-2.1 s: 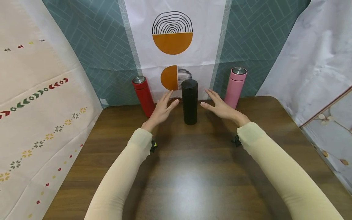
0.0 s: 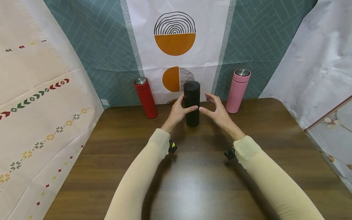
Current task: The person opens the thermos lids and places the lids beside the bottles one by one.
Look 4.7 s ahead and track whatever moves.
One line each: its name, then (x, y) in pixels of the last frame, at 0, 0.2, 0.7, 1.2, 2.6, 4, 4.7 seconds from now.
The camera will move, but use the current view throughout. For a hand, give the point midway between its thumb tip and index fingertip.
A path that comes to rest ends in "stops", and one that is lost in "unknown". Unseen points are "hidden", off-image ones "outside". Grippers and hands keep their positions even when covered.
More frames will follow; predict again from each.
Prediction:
black thermos bottle: (192, 109) (192, 109) (192, 113) (193, 119) (195, 135) stops
black thermos lid: (192, 87) (192, 87) (192, 91) (195, 97) (195, 113) stops
left hand: (192, 99) (192, 99) (192, 102) (194, 109) (196, 126) (197, 129) (197, 129)
right hand: (201, 101) (202, 99) (201, 95) (199, 94) (190, 114) stops

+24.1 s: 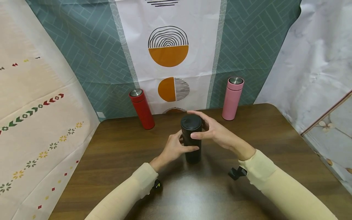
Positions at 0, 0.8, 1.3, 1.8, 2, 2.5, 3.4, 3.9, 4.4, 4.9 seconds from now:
black thermos bottle: (193, 147) (192, 147) (192, 147) (192, 147) (193, 147) (192, 146) (186, 138) (172, 128) (160, 126) (142, 122)
black thermos lid: (191, 124) (191, 124) (191, 124) (191, 124) (191, 124) (192, 118) (200, 111) (200, 112) (193, 114) (179, 116)
left hand: (194, 139) (195, 139) (194, 139) (195, 138) (195, 138) (194, 139) (185, 131) (173, 124) (159, 121) (140, 117)
right hand: (187, 124) (188, 123) (189, 124) (188, 123) (187, 125) (187, 119) (194, 111) (195, 111) (191, 115) (177, 116)

